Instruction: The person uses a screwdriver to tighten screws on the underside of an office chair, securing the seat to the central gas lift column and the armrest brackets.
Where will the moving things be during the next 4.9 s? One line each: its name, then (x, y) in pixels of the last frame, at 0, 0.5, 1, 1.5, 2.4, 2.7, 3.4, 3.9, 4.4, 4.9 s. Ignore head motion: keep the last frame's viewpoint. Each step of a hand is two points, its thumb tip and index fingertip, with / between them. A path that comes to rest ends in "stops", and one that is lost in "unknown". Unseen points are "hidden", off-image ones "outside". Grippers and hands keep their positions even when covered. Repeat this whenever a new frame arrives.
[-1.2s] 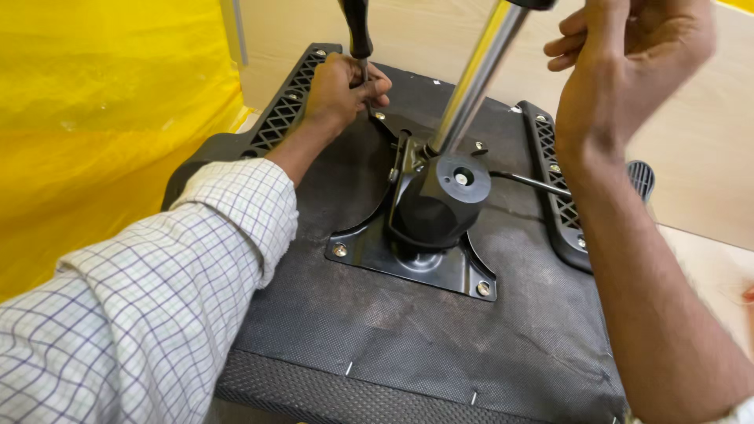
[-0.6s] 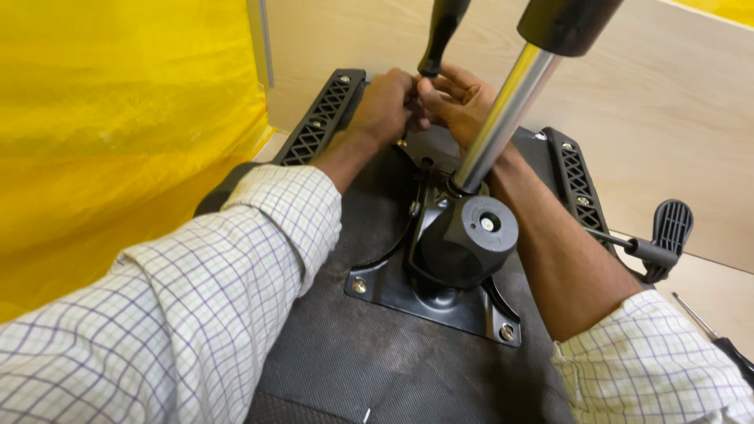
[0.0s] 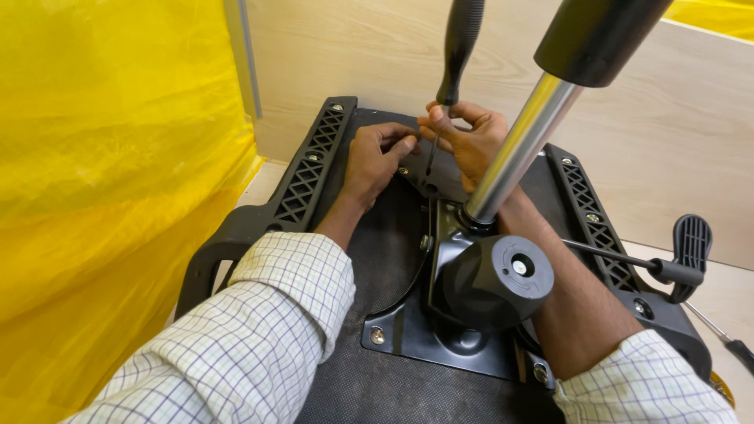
left hand: (413, 140)/(418, 135) (415, 154)/(420, 144) (416, 154)/(419, 146) (422, 156)/(414, 150) (423, 160)/(419, 150) (420, 159)/(419, 154) (425, 162)/(417, 150) (417, 156)/(420, 151) (429, 166)/(419, 151) (420, 156)/(420, 148)
right hand: (435, 109)/(430, 113) (423, 112)/(419, 111) (421, 118)/(420, 114) (447, 98)/(451, 75) (441, 94)/(441, 85) (446, 89)/(445, 83) (437, 96)/(448, 90) (457, 87)/(441, 74) (437, 97)/(448, 91) (441, 107)/(445, 80)

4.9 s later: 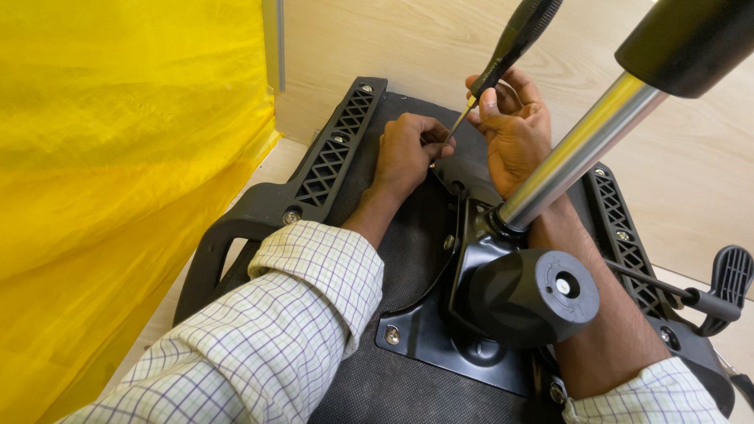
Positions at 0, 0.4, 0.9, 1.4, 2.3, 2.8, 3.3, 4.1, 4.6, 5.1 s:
large black-handled screwdriver: (492, 73) (501, 77) (495, 74) (511, 81) (511, 77) (595, 128) (655, 139) (639, 143) (640, 146) (630, 140)
left hand: (449, 149)/(451, 140) (450, 145)/(453, 142) (446, 144)/(452, 148) (450, 151)/(449, 141) (448, 148)/(454, 145) (469, 162)/(463, 139) (531, 196)/(537, 179) (512, 196)/(521, 186) (514, 198)/(525, 188) (518, 204)/(525, 190)
right hand: (482, 98)/(490, 68) (481, 90)/(489, 73) (482, 91)/(489, 75) (484, 91)/(512, 80) (488, 86)/(497, 83) (600, 101)/(597, 95) (634, 145)/(636, 135) (624, 150)/(624, 139) (612, 151)/(625, 144) (616, 135)/(618, 125)

